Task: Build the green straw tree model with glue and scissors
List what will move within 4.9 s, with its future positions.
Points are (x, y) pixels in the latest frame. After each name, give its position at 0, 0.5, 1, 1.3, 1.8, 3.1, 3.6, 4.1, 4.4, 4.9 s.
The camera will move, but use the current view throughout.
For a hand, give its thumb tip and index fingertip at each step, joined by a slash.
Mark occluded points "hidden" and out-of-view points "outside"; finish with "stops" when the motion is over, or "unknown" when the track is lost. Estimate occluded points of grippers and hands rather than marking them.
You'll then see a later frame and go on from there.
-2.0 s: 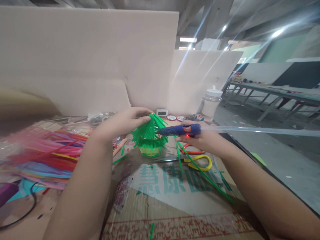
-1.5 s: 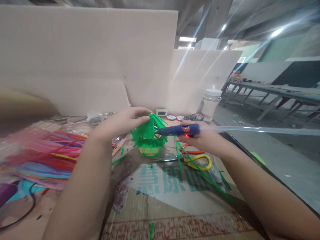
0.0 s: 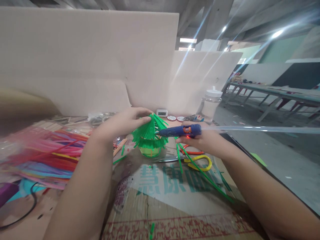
blue hot glue gun: (182, 131) (182, 133) (183, 131) (184, 128) (186, 124) (167, 116) (172, 121) stops
long green pipe cleaner: (205, 177) (205, 177) (205, 177) (205, 177) (205, 177) (205, 177) (205, 177) (213, 173) (206, 179) hidden
right hand: (175, 140)/(178, 136) (175, 143)/(180, 138) (174, 139)/(178, 136) (175, 137)/(178, 132) (176, 132)/(178, 125) (164, 120)/(166, 121) (171, 125)/(174, 121) (179, 144)/(184, 146) (180, 128)/(180, 133) (162, 139)/(166, 143)

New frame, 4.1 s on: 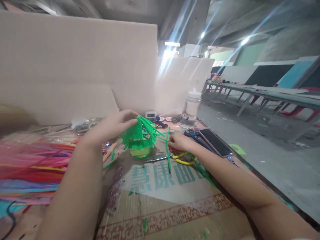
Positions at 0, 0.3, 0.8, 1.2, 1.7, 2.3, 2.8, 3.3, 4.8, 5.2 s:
long green pipe cleaner: (193, 163) (173, 161) (151, 177) (152, 177) (153, 176) (159, 181) (153, 180) (158, 177) (156, 181) (152, 178)
right hand: (168, 143)/(172, 144) (165, 128)/(166, 132) (150, 140)/(154, 142) (149, 140)/(154, 143) (148, 139)/(152, 143) (146, 142)/(149, 144) (146, 146)/(147, 151) (145, 147)/(147, 150) (143, 147)/(145, 153) (148, 150)/(152, 161)

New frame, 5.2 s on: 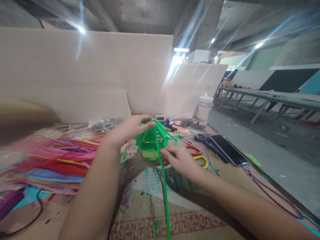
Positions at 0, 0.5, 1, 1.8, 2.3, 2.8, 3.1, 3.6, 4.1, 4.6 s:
long green pipe cleaner: (165, 180) (162, 179) (162, 180) (164, 180) (164, 180) (164, 177) (165, 172) (165, 170) (165, 174) (165, 177)
left hand: (156, 122)/(156, 123) (138, 106)/(138, 117) (152, 128)/(151, 119) (151, 132)/(152, 120) (152, 131)/(154, 120) (150, 128)/(151, 120) (149, 127)/(148, 119) (148, 126)/(146, 119) (153, 134)/(149, 120) (151, 132)/(148, 120)
right hand: (160, 151)/(164, 163) (171, 139)/(174, 143) (171, 142)/(163, 133) (167, 137)/(158, 132) (166, 138)/(157, 133) (170, 131)/(168, 131) (166, 135)/(164, 132) (166, 137)/(161, 132) (165, 138)/(162, 135) (162, 147)/(160, 151)

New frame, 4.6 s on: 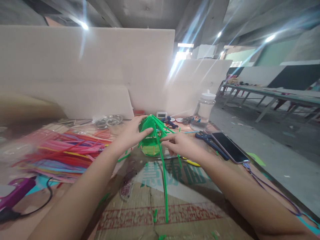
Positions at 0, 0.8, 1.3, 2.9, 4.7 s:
scissors with red and yellow handles: (186, 159) (186, 159) (186, 159) (186, 159) (211, 146)
left hand: (152, 128)/(150, 117) (155, 136)/(153, 118) (157, 138)/(154, 117) (155, 139)/(155, 118) (146, 122)/(147, 116)
right hand: (163, 143)/(161, 146) (159, 143)/(159, 146) (161, 143)/(161, 147) (166, 137)/(170, 137) (211, 158)/(202, 148)

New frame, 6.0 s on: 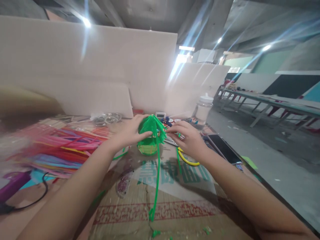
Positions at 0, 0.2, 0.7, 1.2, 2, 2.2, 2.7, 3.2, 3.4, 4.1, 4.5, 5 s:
green straw tree model: (150, 135) (150, 135) (151, 134) (150, 135) (151, 135) (151, 135) (151, 135) (151, 135) (151, 135) (156, 138) stops
long green pipe cleaner: (158, 170) (158, 170) (159, 169) (159, 171) (158, 172) (158, 173) (157, 173) (159, 173) (160, 173) (162, 177) stops
left hand: (153, 133)/(151, 117) (151, 131)/(150, 117) (151, 131)/(150, 117) (153, 133)/(151, 117) (154, 134)/(151, 118) (155, 134)/(152, 118) (155, 134)/(153, 119) (154, 132)/(152, 118) (154, 132)/(152, 118) (161, 136)/(160, 123) (163, 138)/(162, 124) (162, 137)/(162, 124)
right hand: (168, 132)/(166, 133) (164, 129)/(166, 132) (164, 135)/(162, 134) (162, 136)/(157, 134) (162, 138)/(158, 136) (162, 137)/(158, 136) (161, 138)/(157, 136) (163, 136)/(157, 133) (162, 137)/(156, 133) (167, 132)/(166, 130) (169, 133)/(164, 134) (179, 128)/(173, 129)

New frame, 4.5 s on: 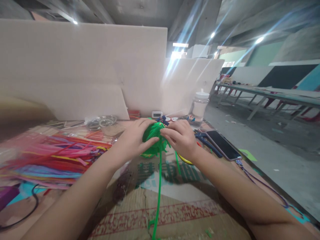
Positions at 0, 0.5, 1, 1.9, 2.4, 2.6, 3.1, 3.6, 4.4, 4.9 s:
green straw tree model: (153, 140) (153, 140) (146, 136) (147, 136) (147, 136) (147, 136) (150, 138) (151, 138) stops
long green pipe cleaner: (160, 181) (160, 182) (156, 173) (157, 174) (155, 174) (155, 174) (157, 177) stops
small thread snips: hidden hidden hidden hidden hidden hidden (179, 113) (169, 118) (168, 125) (167, 124)
left hand: (158, 138)/(157, 124) (158, 138)/(158, 124) (146, 129)/(144, 117) (148, 129)/(146, 117) (145, 126)/(146, 117) (144, 125)/(146, 116) (149, 129)/(153, 119) (152, 132)/(156, 120) stops
right hand: (165, 133)/(160, 134) (174, 127)/(169, 129) (185, 128)/(183, 127) (175, 135)/(171, 134) (184, 137)/(181, 136) (197, 128)/(193, 124) (182, 115)/(179, 121) (172, 126)/(165, 121) stops

